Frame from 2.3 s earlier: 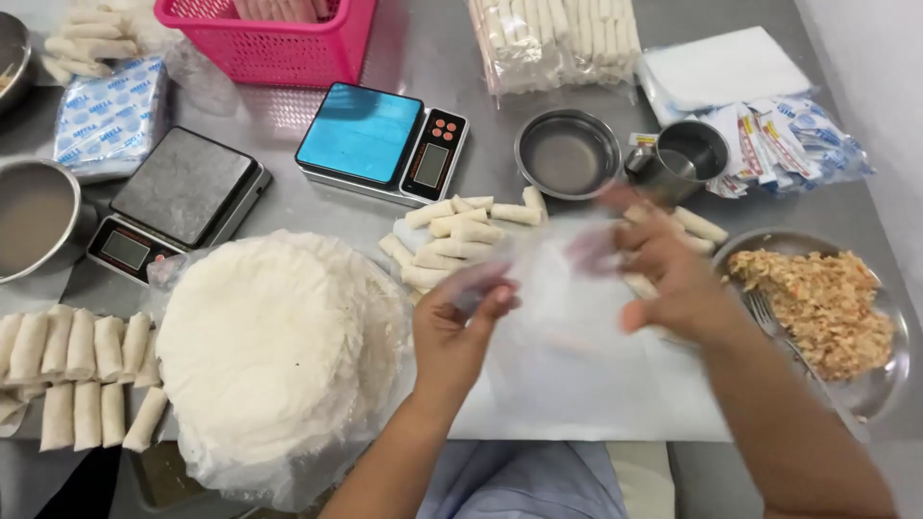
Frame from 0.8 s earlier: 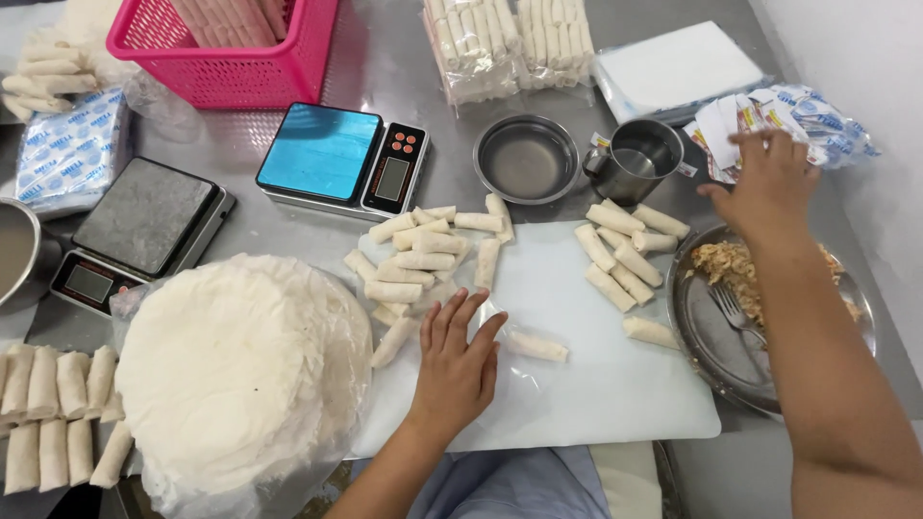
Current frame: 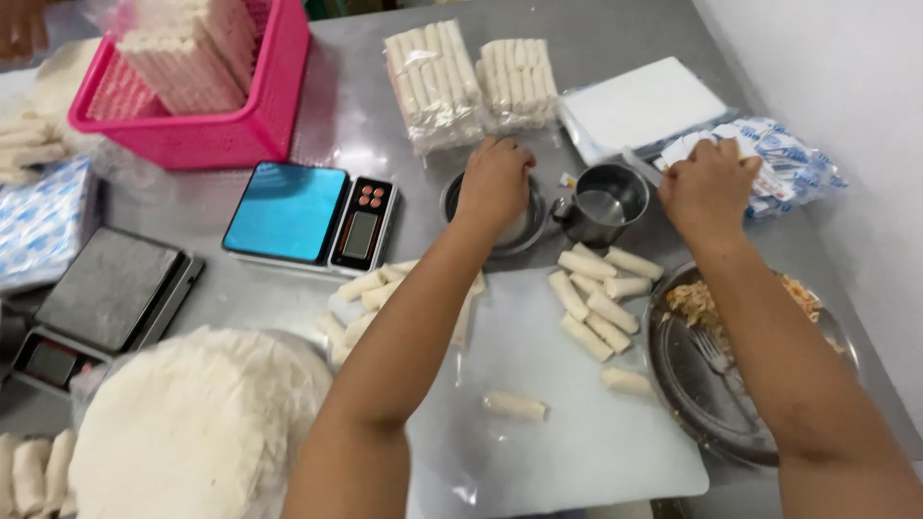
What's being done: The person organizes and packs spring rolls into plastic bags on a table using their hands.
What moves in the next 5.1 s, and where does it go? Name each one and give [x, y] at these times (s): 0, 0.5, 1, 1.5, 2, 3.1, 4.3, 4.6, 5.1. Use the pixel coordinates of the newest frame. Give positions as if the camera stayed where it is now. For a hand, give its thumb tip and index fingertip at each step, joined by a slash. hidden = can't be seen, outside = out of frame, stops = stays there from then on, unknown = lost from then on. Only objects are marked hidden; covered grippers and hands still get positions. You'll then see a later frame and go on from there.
pile of paper labels: [721, 156] [711, 166] [727, 149] [721, 168] [736, 166] [748, 154] [718, 164] stops
paper label strip: [567, 182] [572, 167] [577, 153] [712, 138] [744, 151] hidden hidden hidden hidden
spring roll: [515, 407] [515, 407] [515, 407] [515, 407] [515, 407] [515, 407] [515, 407] [530, 400] [516, 374]
left hand: [521, 170]/[528, 166] [561, 178]/[566, 182] [558, 150]/[558, 143] [669, 125]/[680, 130] [679, 141]/[694, 135] [710, 162]/[736, 158] [467, 377]/[484, 364] [526, 393]/[533, 390] [534, 395]/[529, 364]
right hand: [667, 181]/[677, 178] [738, 164]/[744, 154] [663, 185]/[690, 176] [708, 153]/[734, 158] [830, 172]/[826, 176] [847, 204]/[848, 205] [626, 278]/[635, 273] [599, 301]/[613, 275] [592, 306]/[611, 283]

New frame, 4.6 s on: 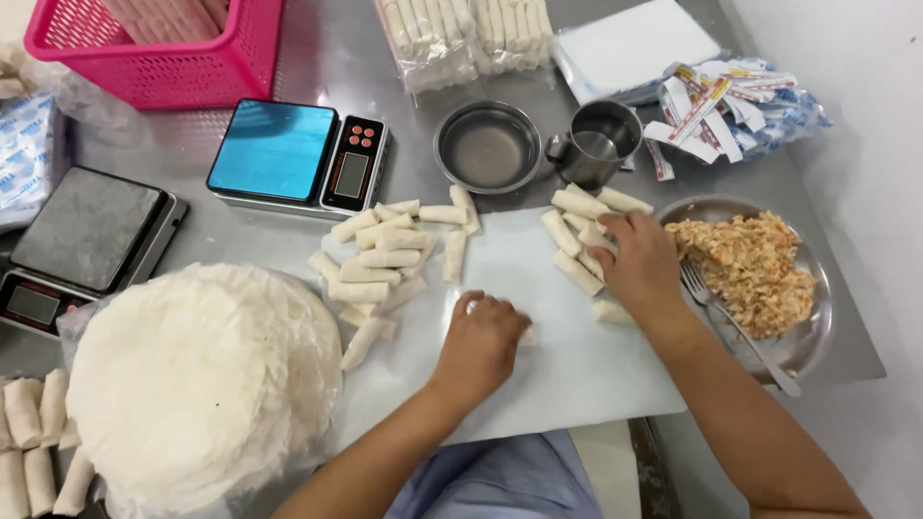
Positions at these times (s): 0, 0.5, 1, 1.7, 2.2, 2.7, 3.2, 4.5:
bunch of spring rolls: hidden hidden hidden [479, 339] [490, 337] [510, 340] [480, 343] [486, 325]
spring roll: [522, 336] [509, 311] [411, 255] [469, 343] [473, 341] [476, 335] [452, 343] [444, 325]
left hand: [518, 330]/[525, 327] [526, 331]/[521, 302] [412, 256]/[386, 206] [490, 336]/[489, 303] [495, 330]/[499, 304] [524, 348]/[509, 312] [503, 350]/[493, 312] [485, 315]/[480, 292]
right hand: [589, 244]/[604, 218] [583, 248]/[601, 226] [493, 356]/[495, 342] [574, 276]/[581, 266] [518, 340]/[520, 320] [543, 346]/[550, 312] [536, 337]/[539, 309] [534, 318]/[542, 282]

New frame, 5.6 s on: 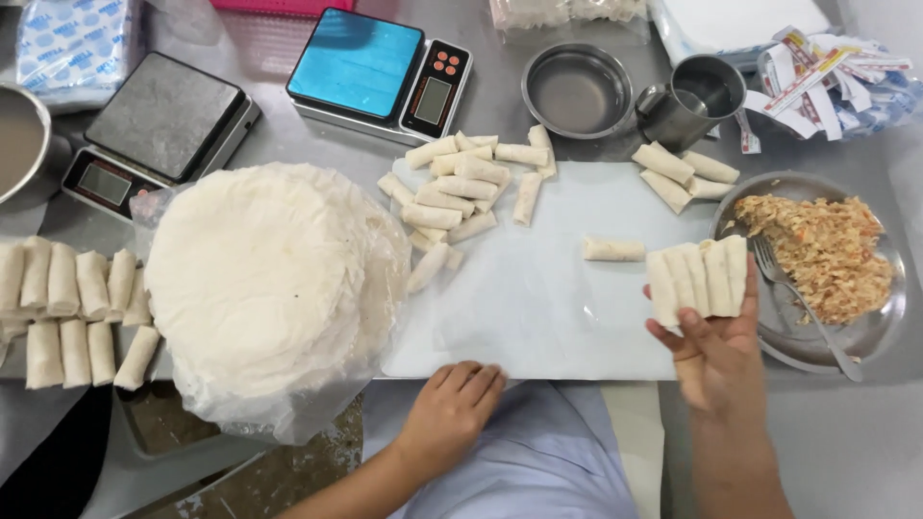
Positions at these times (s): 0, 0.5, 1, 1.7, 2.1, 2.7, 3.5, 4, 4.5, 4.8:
clear plastic bag: [526, 314] [546, 304] [554, 268] [543, 279] [546, 296] [558, 272] [611, 307] [600, 329] [631, 305] [664, 309]
bunch of spring rolls: [697, 280] [580, 374] [601, 310] [637, 342] [613, 324] [594, 297] [596, 286] [579, 329] [625, 298] [661, 271]
left hand: [489, 390]/[501, 374] [541, 317]/[514, 326] [562, 295]/[535, 301] [583, 334]/[624, 305] [606, 368]/[640, 316] [616, 372]/[667, 341] [638, 439]/[690, 415] [570, 223]/[569, 232] [566, 285]/[595, 260] [659, 399]/[654, 368]
right hand: [684, 314]/[744, 255] [585, 407]/[585, 331] [592, 344]/[624, 281] [651, 368]/[643, 309] [614, 368]/[638, 312] [608, 333]/[634, 279] [666, 281]/[611, 258] [585, 366]/[607, 299] [615, 338]/[695, 272] [648, 308]/[722, 241]

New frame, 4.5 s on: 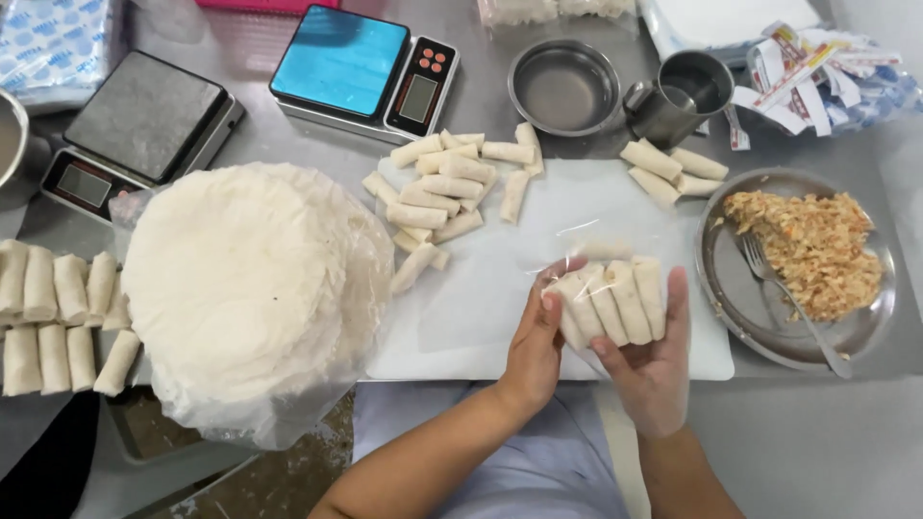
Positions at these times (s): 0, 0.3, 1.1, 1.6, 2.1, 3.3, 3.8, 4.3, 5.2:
clear plastic bag: [613, 310] [647, 314] [615, 364] [408, 345] [495, 335] [564, 372] [549, 367] [596, 388] [539, 309]
bunch of spring rolls: [609, 303] [644, 274] [563, 355] [339, 371] [455, 347] [529, 376] [514, 375] [552, 392] [519, 297]
spring roll: [513, 196] [513, 196] [513, 196] [513, 195] [543, 295] [590, 345] [559, 338] [612, 363] [530, 267]
left hand: [546, 291]/[578, 265] [644, 405]/[636, 375] [547, 345]/[559, 298] [289, 357]/[309, 310] [402, 314]/[450, 289] [486, 324]/[546, 315] [465, 313]/[509, 304] [509, 333]/[582, 342] [495, 286]/[492, 253]
right hand: [600, 343]/[678, 275] [631, 313]/[705, 244] [573, 374]/[560, 303] [500, 196]/[537, 218] [573, 314]/[562, 293] [620, 369]/[593, 318] [569, 403]/[571, 322] [642, 391]/[623, 348] [574, 340]/[566, 306]

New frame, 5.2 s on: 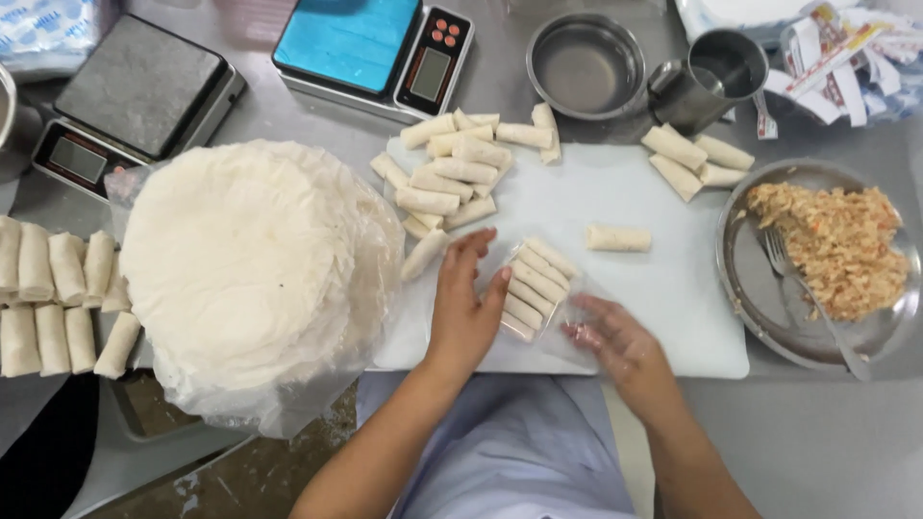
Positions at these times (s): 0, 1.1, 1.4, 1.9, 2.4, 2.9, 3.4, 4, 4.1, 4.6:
clear plastic bag: [551, 306] [539, 311] [525, 326] stops
bunch of spring rolls: [532, 293] [516, 290] [488, 303] stops
bunch of spring rolls: hidden hidden hidden [440, 227] [437, 250] [428, 266] [465, 267] [462, 265] [471, 268] [446, 285]
left hand: [507, 280]/[504, 246] [488, 322]/[504, 253] [435, 228]/[429, 184] [441, 214]/[449, 182] [447, 239]/[442, 214] [422, 253]/[426, 224] [471, 256]/[459, 229] [472, 259]/[451, 223] [492, 269]/[464, 227] [469, 279]/[443, 243]
right hand: [586, 337]/[577, 302] [544, 371]/[540, 330] [572, 248]/[556, 226] [487, 231]/[508, 192] [471, 189]/[476, 167] [440, 200]/[442, 178] [498, 272]/[506, 227] [509, 263]/[511, 209] [513, 276]/[517, 232] [481, 285]/[465, 248]

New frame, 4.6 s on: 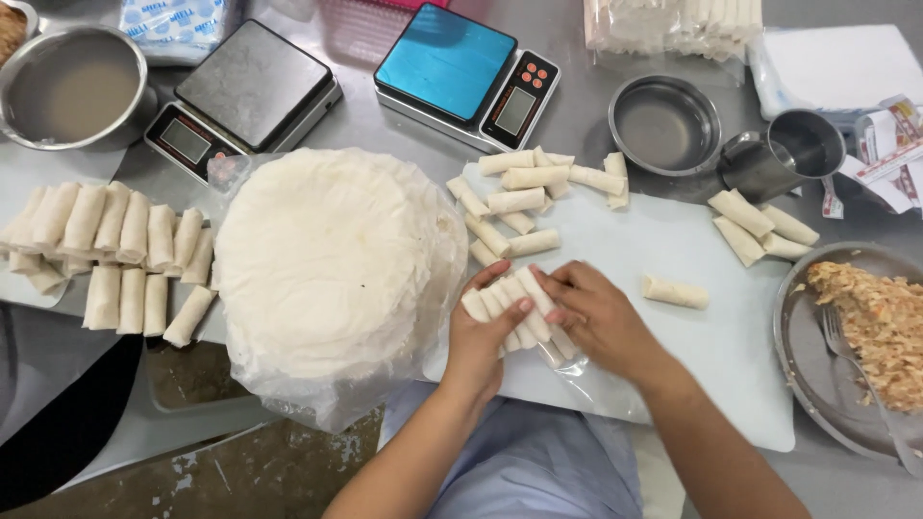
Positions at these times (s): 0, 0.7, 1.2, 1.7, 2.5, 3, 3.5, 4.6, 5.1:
clear plastic bag: [577, 368] [577, 368] [577, 368] [577, 368] [647, 373] [631, 380] [621, 383] [605, 381] [605, 381]
bunch of spring rolls: [509, 307] [552, 315] [590, 351] [823, 375] [655, 443] [645, 426] [617, 402] stops
spring roll: [675, 293] [675, 293] [675, 293] [675, 293] [675, 293] [675, 293] [675, 293] [618, 235] [519, 252]
spring roll: hidden hidden hidden hidden hidden hidden hidden [526, 208] [496, 272]
left hand: [528, 305]/[504, 265] [553, 307]/[536, 265] [578, 332]/[589, 316] [622, 469]/[613, 387] [655, 443]/[650, 444] [653, 471]/[647, 471] [654, 484]/[648, 463] [535, 219]/[529, 201] [501, 241]/[515, 231]
right hand: [544, 313]/[531, 274] [610, 316]/[617, 283] [618, 386]/[655, 330] [795, 404]/[883, 367] [638, 480]/[690, 429] [653, 463]/[683, 419] [662, 444]/[713, 452] [630, 232]/[611, 214] [527, 223]/[530, 191]

